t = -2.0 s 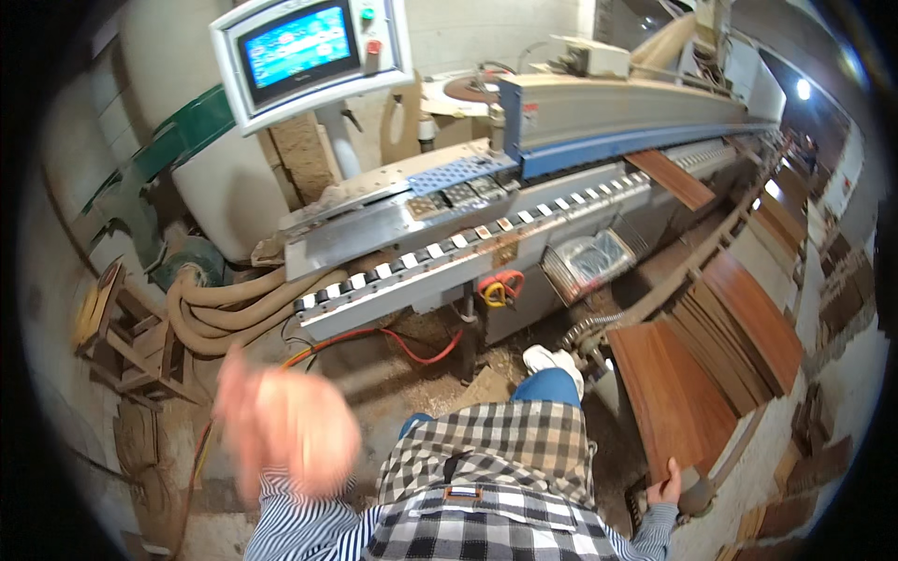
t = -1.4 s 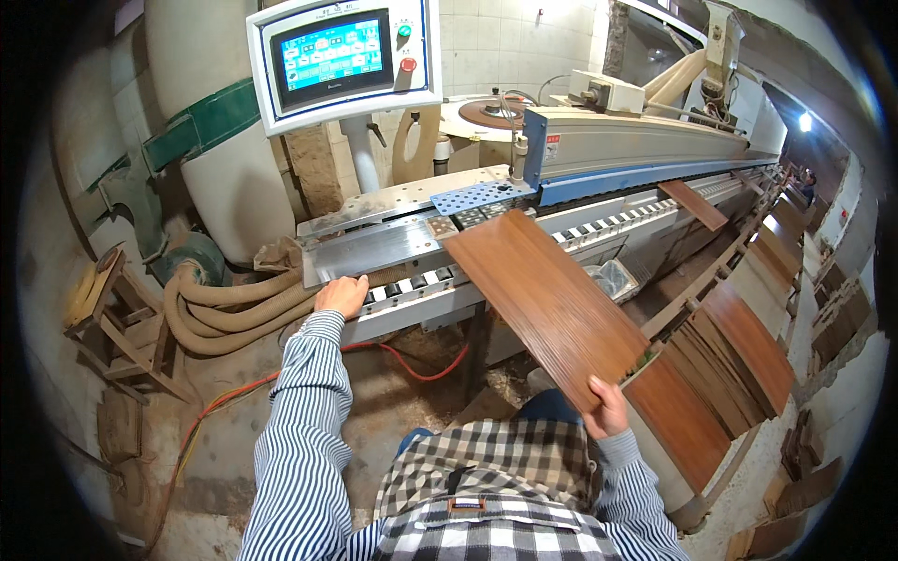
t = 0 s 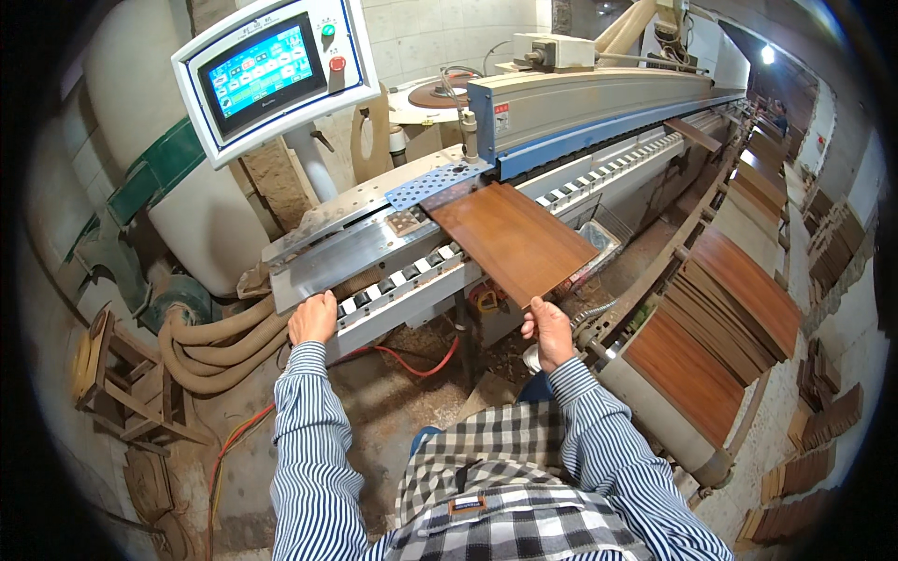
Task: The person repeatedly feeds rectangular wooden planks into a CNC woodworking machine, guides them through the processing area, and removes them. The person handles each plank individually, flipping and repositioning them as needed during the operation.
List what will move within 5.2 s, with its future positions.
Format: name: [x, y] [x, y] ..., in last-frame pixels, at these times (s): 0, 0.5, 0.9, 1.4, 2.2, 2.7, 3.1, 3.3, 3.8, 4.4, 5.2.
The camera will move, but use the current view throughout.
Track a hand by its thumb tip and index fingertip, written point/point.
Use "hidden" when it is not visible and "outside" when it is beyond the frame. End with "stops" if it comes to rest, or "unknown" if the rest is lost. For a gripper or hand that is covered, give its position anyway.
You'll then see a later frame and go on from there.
brown wooden plank: [511, 238] [712, 138] stops
brown wooden plank: [685, 373] [685, 373] [685, 373] [669, 382] [464, 282] [421, 284] [440, 275] [459, 268] [516, 238] [693, 140] [693, 140]
brown wooden plank: hidden hidden hidden hidden [684, 375] [684, 375] [684, 375] [684, 375] [684, 375] [684, 375] [662, 377]
right hand: [536, 299]/[529, 316] [647, 376]/[659, 363] [716, 438]/[721, 439] [670, 440]/[667, 432] [501, 352]/[493, 342] [427, 373]/[416, 372] [447, 359]/[438, 360] [469, 345]/[461, 351] [537, 302]/[525, 322] [709, 430]/[725, 433] [674, 449]/[676, 433]

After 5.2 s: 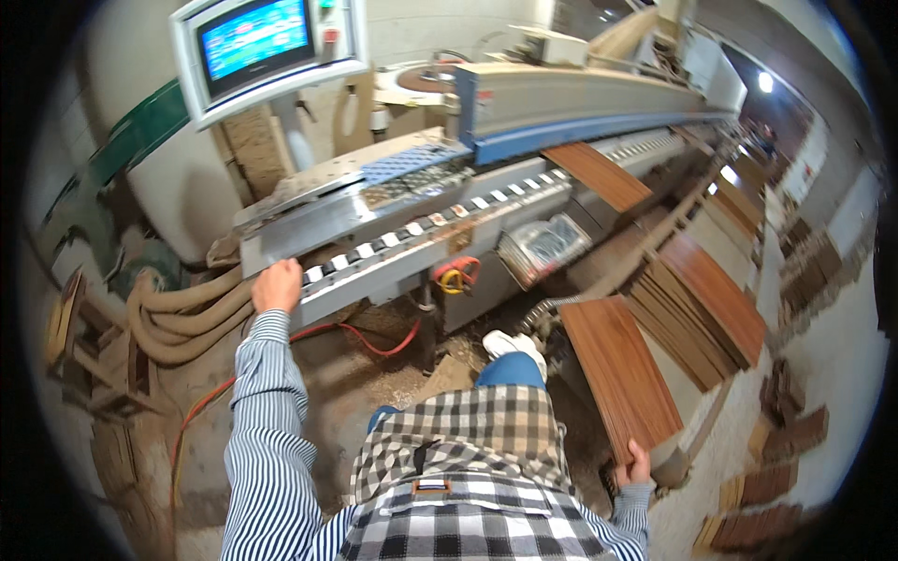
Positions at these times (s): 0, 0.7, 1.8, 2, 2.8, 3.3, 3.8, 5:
brown wooden plank: [622, 372] [389, 261] [429, 233] [449, 226] [633, 174] stops
brown wooden plank: [716, 295] [716, 295] [716, 295] [716, 295] [716, 295] [714, 291] [709, 315] [373, 257]
right hand: [632, 444]/[634, 429] [417, 341]/[403, 332] [442, 314]/[435, 314] [464, 302]/[459, 310] [589, 297]/[581, 292] [756, 357]/[746, 364] [724, 372]/[714, 372] [386, 348]/[370, 339]

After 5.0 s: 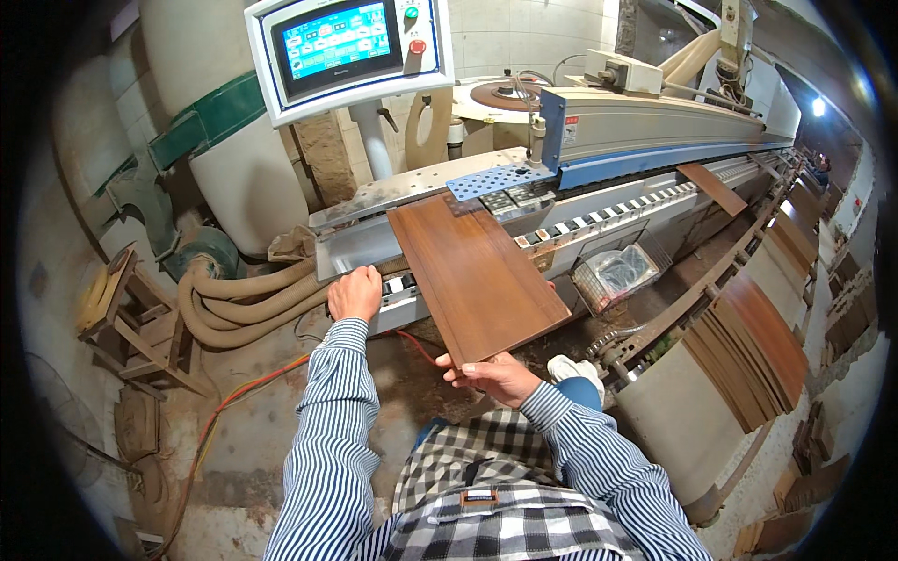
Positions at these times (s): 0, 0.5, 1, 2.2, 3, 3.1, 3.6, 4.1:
brown wooden plank: [477, 278] [486, 272] [530, 259] [702, 215] stops
brown wooden plank: [768, 334] [768, 334] [768, 334] [768, 334] [741, 356] [717, 343] [526, 283] [472, 278]
left hand: [372, 268]/[365, 281] [370, 268]/[363, 282] [370, 268]/[363, 282] [358, 262]/[350, 271] [369, 265]/[361, 279] stops
right hand: [466, 364]/[449, 354] [466, 362]/[456, 356] [518, 336]/[509, 338] [790, 401]/[794, 403] [733, 424]/[732, 417] [719, 427]/[713, 416] [556, 351]/[547, 347] [458, 365]/[449, 357]

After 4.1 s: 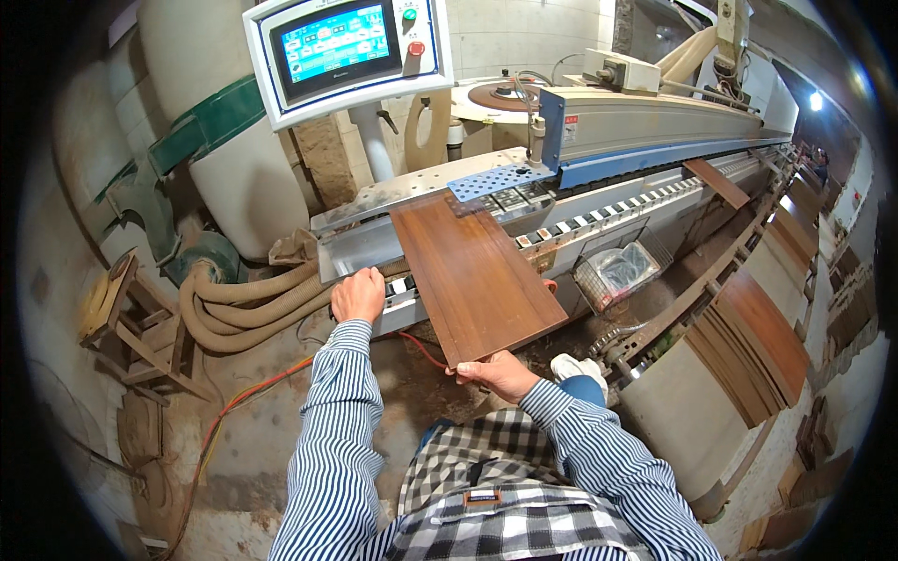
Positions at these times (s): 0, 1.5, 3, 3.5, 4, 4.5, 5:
brown wooden plank: [476, 278] [717, 191] stops
brown wooden plank: [766, 328] [766, 328] [713, 343] [522, 284] [470, 277] [496, 271] [558, 250]
right hand: [462, 365]/[452, 358] [634, 306]/[617, 310] [706, 426]/[703, 413] [545, 359]/[535, 344] [455, 369]/[449, 358] [481, 357]/[476, 349] [554, 317]/[549, 330]

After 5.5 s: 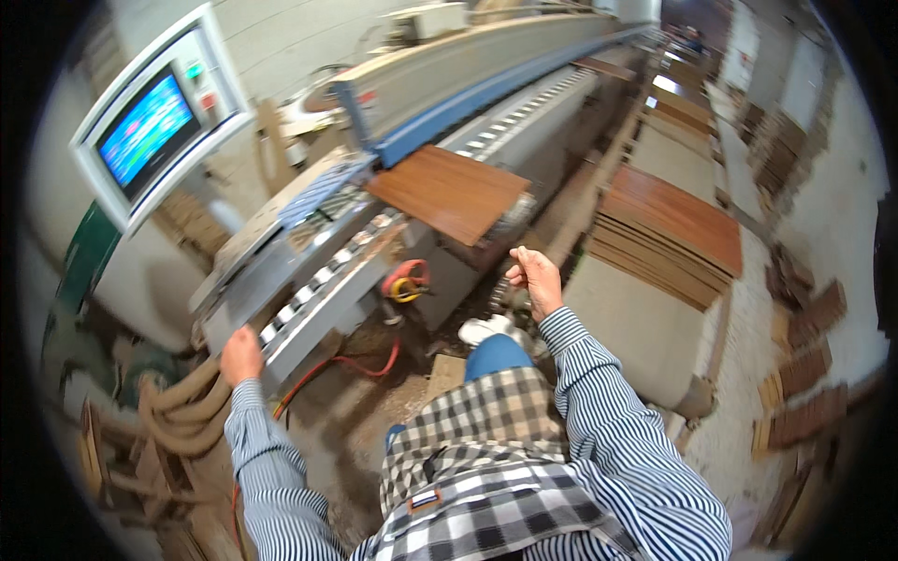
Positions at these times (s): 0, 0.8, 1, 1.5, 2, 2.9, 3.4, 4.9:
brown wooden plank: [675, 217] [680, 219] [676, 233] [665, 244] [452, 260] [315, 296] [381, 249] [614, 65]
brown wooden plank: hidden hidden [664, 225] [664, 225] [664, 225] [664, 225] [664, 225] [679, 237]
right hand: [523, 249]/[513, 255] [739, 277]/[740, 276] [729, 308]/[731, 305] [689, 302]/[681, 301] [533, 340]/[516, 326] [356, 378]/[350, 366] [411, 318]/[411, 328] [729, 307]/[730, 302]

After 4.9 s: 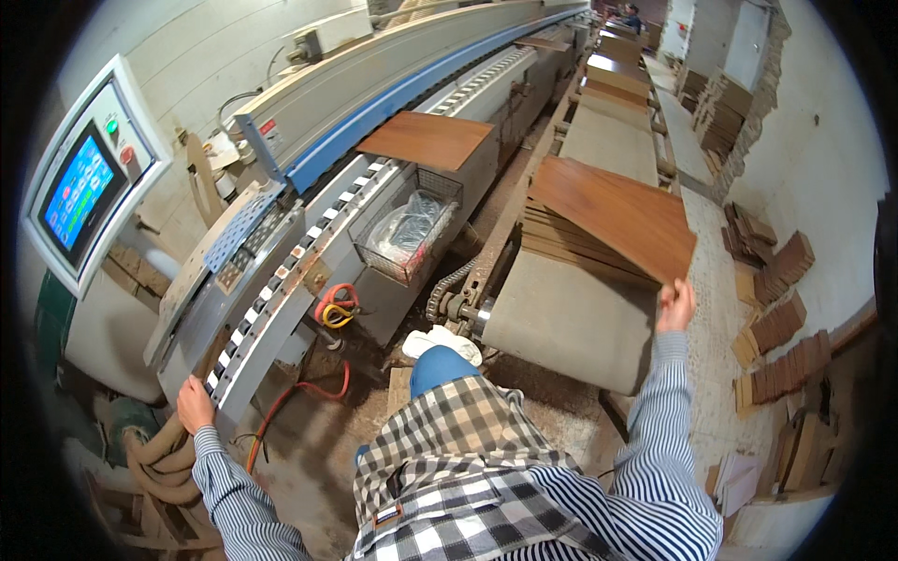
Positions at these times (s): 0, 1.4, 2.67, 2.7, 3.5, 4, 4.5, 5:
brown wooden plank: [615, 217] [171, 394] [290, 261] [300, 256] [414, 139] stops
brown wooden plank: [657, 201] [657, 201] [657, 201] [657, 201] [657, 201] [614, 228] [511, 260] [284, 323]
right hand: [679, 281]/[681, 275] [299, 417]/[288, 402] [368, 301]/[373, 318] [374, 294]/[378, 312] [685, 242]/[690, 244] [656, 299]/[653, 295] [564, 338]/[552, 322] [328, 383]/[320, 369]

